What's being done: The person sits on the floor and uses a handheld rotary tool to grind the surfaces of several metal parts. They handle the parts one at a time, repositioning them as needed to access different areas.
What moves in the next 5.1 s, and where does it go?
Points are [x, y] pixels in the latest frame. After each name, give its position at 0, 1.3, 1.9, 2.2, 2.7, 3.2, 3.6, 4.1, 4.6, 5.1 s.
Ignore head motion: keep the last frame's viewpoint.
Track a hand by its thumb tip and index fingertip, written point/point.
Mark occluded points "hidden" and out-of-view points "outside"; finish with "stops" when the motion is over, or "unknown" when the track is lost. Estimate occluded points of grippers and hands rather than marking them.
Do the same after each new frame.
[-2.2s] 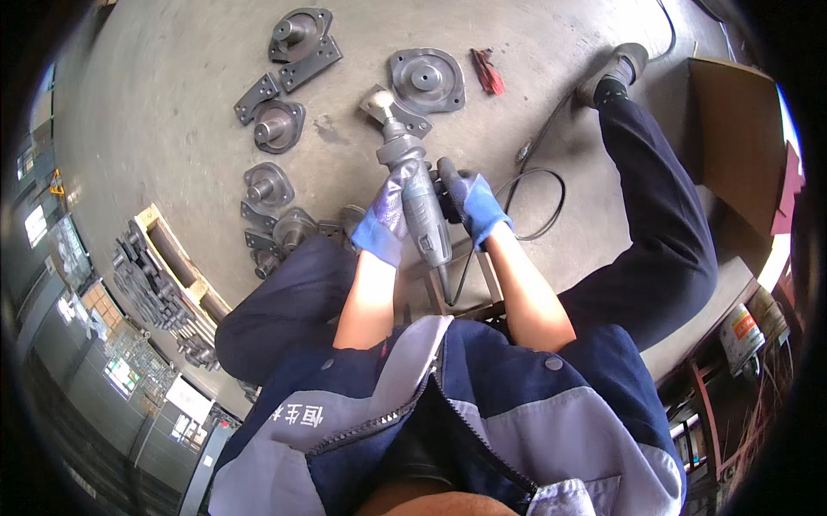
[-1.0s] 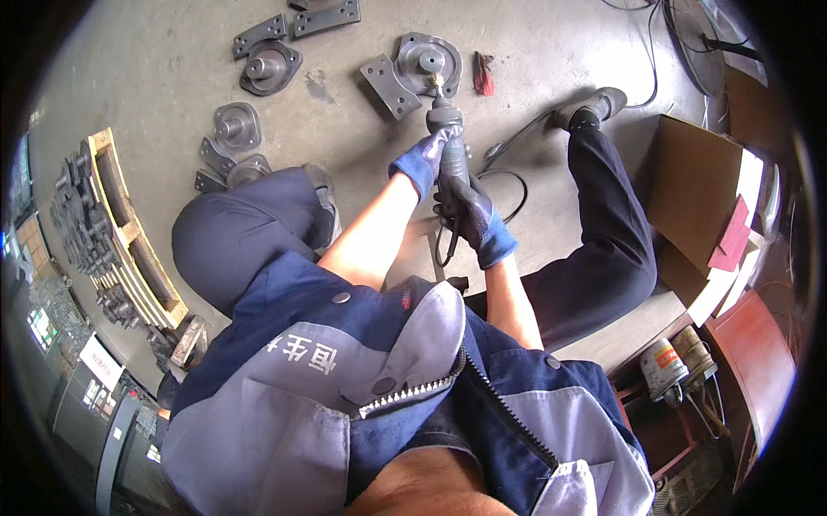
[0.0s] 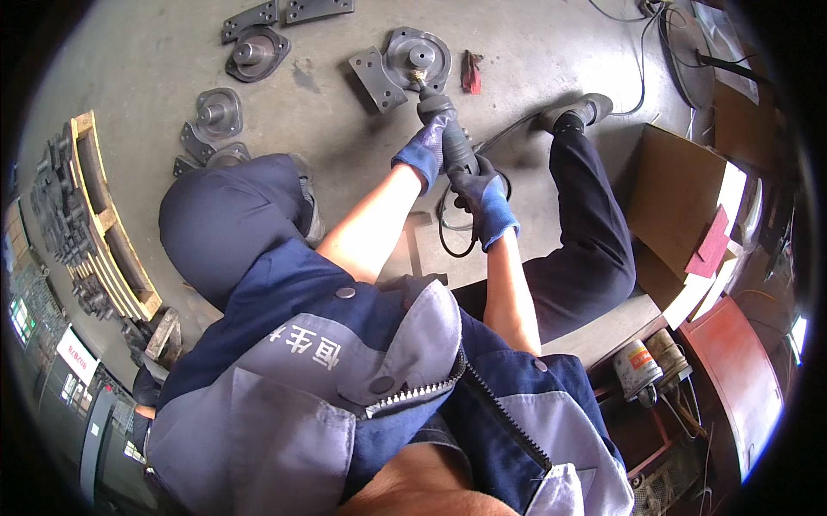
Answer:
gray handheld rotary grinder: [450, 135] [456, 135] [484, 94] [484, 90] [474, 82] [483, 80] [489, 88] [471, 99] [420, 118] [436, 151]
left hand: [450, 112]/[462, 122] [455, 103]/[467, 118] [462, 68]/[484, 71] [460, 70]/[489, 71] [446, 64]/[481, 62] [459, 63]/[484, 61] [469, 69]/[499, 74] [445, 82]/[480, 80] [419, 80]/[427, 79] [443, 130]/[453, 137]
right hand: [453, 165]/[462, 158] [451, 161]/[462, 160] [480, 109]/[495, 118] [473, 93]/[495, 106] [470, 89]/[491, 99] [484, 94]/[504, 98] [475, 95]/[494, 108] [466, 111]/[483, 123] [402, 134]/[408, 138] [408, 190]/[425, 182]

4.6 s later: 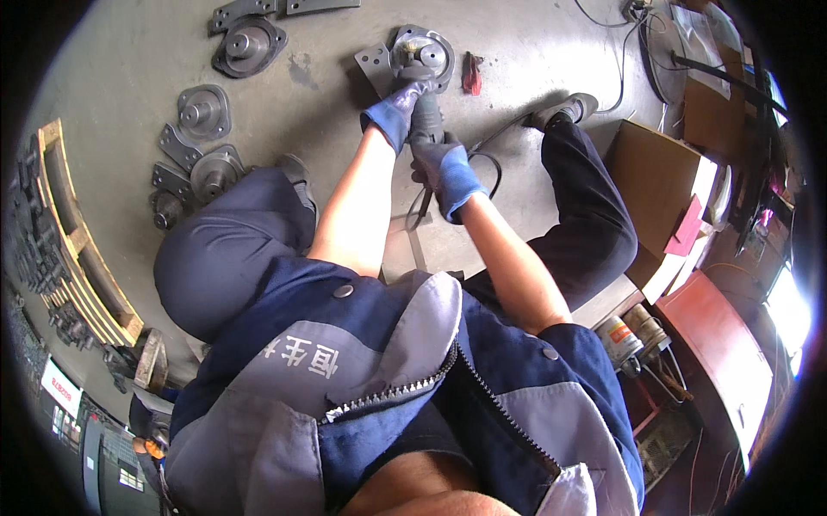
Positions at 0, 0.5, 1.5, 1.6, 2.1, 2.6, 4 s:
gray handheld rotary grinder: [426, 120] [447, 153] [305, 117] [293, 115] [288, 118] [304, 125] [430, 152]
metal flange part with drilled plate: [411, 61] [411, 61] [421, 66] [421, 63] outside stops
metal flange part with drilled plate: [320, 4] [320, 4] [320, 4] [320, 4] outside [353, 35] [360, 54]
left hand: [425, 82]/[429, 80] [455, 133]/[460, 139] [308, 104]/[314, 97] [296, 102]/[302, 93] [285, 106]/[298, 95] [300, 109]/[319, 100] [436, 122]/[439, 131]
right hand: [413, 136]/[416, 140] [424, 192]/[434, 184] [392, 99]/[410, 73] [393, 96]/[408, 67] outside [347, 81]/[362, 64] [440, 183]/[426, 175]

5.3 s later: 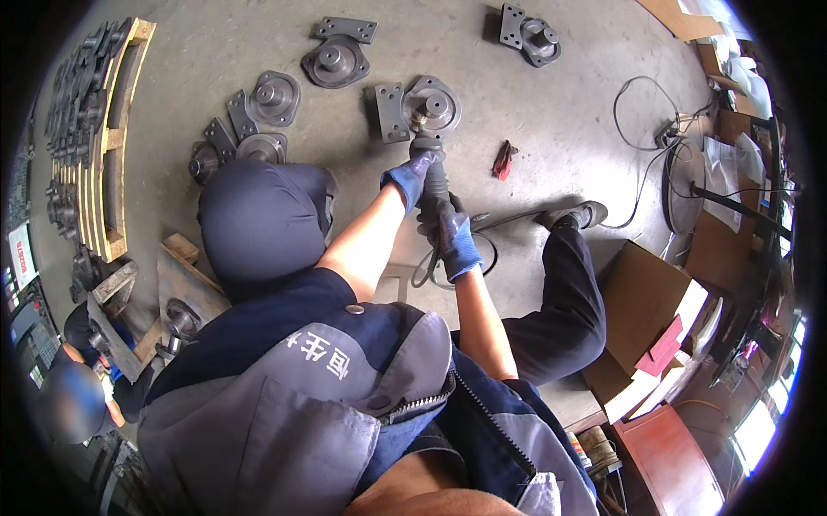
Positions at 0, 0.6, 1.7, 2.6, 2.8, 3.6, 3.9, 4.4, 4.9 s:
left hand: [437, 151]/[445, 169] [441, 153]/[441, 163] [436, 132]/[436, 131] [435, 144]/[436, 159] [433, 151]/[436, 164] [444, 156]/[448, 172] [445, 157]/[451, 171] [442, 156]/[447, 169] [428, 137]/[436, 149]
right hand: [440, 199]/[434, 193] [439, 196]/[426, 195] [430, 178]/[421, 177] [429, 188]/[423, 188] [426, 195]/[422, 194] [437, 200]/[430, 201] [441, 204]/[433, 201] [439, 204]/[430, 205] [432, 178]/[423, 180]

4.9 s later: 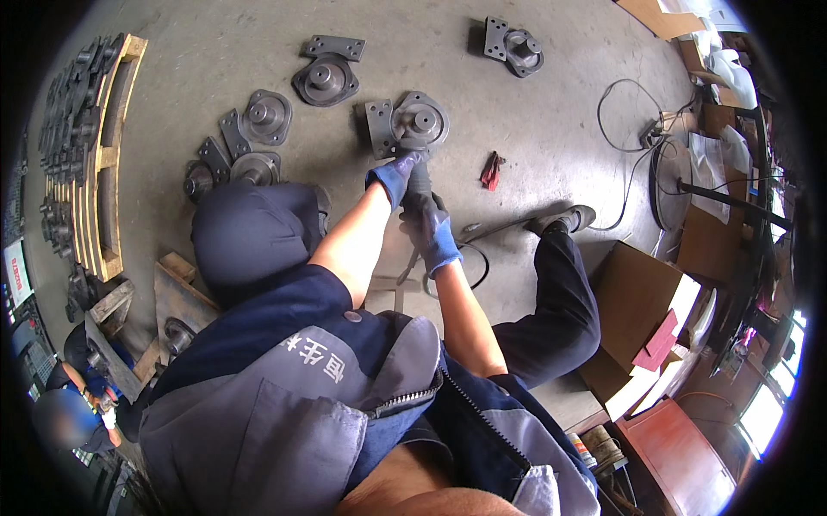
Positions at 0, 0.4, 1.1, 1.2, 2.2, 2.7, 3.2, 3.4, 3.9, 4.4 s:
gray handheld rotary grinder: [417, 182] [415, 188] [420, 200] stops
left hand: [418, 151]/[426, 163] [419, 157]/[427, 169] [429, 179]/[428, 193] [429, 180]/[430, 194] [422, 178]/[423, 184] [425, 181]/[427, 187] [429, 179]/[425, 185] stops
right hand: [424, 191]/[415, 193] [421, 201]/[413, 198] [414, 234]/[415, 220] [417, 233]/[415, 221] [410, 220]/[403, 216] [409, 223]/[404, 216] [397, 225]/[401, 212] [395, 223]/[402, 213] [386, 232]/[397, 214] [391, 225]/[403, 211]

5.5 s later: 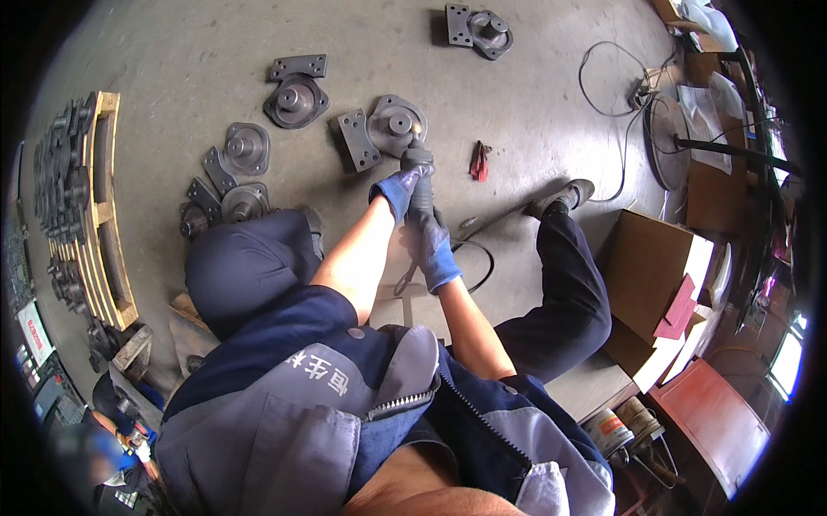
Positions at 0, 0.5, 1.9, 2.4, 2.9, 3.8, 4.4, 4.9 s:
gray handheld rotary grinder: [420, 191] [420, 180] [407, 201] [389, 200] [367, 187] [353, 193] [416, 234] [400, 235]
metal flange part with drilled plate: [386, 129] [386, 129] [386, 129] [386, 129] [386, 129] [399, 144] stops
left hand: [428, 168]/[431, 177] [421, 157]/[427, 160] [411, 177]/[416, 189] [388, 170]/[400, 180] [366, 152]/[379, 158] [351, 166]/[365, 170] [427, 212]/[431, 218] [409, 210]/[416, 220]
right hand: [420, 209]/[417, 208] [419, 201]/[416, 200] [411, 225]/[408, 223] [391, 228]/[387, 218] [426, 189]/[424, 185] [396, 158]/[416, 151] [410, 261]/[402, 260] [395, 258]/[389, 258]

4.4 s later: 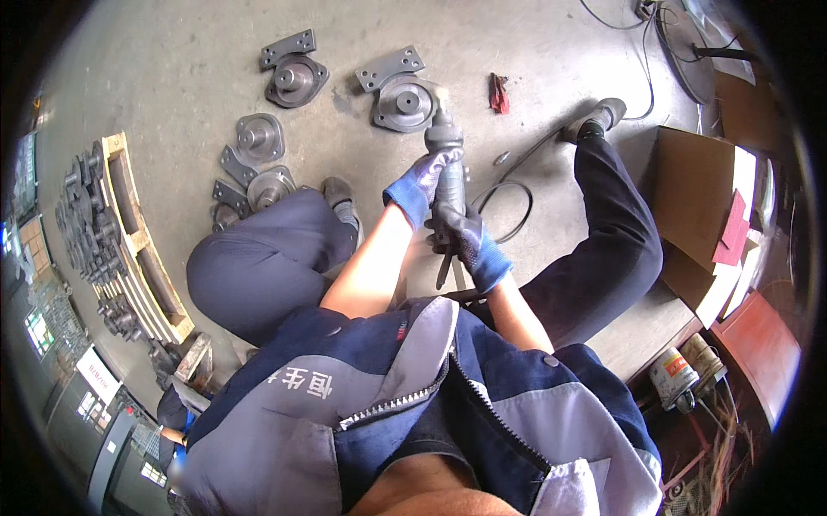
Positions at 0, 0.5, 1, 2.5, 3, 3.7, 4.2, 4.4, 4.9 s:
gray handheld rotary grinder: [447, 178] [432, 184] [431, 182] [432, 182] [433, 178] [445, 170] [448, 159] stops
left hand: [454, 154]/[460, 160] [437, 158]/[447, 166] [433, 157]/[443, 165] [437, 155]/[443, 161] [434, 149]/[442, 157] [441, 141]/[455, 150] [430, 136]/[451, 139] [443, 129]/[455, 134] [445, 127]/[456, 134]
right hand: [443, 206]/[437, 208] [430, 207]/[426, 209] [436, 213]/[426, 207] [435, 207]/[428, 214] [435, 202]/[430, 208] [449, 192]/[447, 198] [456, 180]/[451, 189] [457, 174]/[450, 186] [459, 174]/[453, 185]

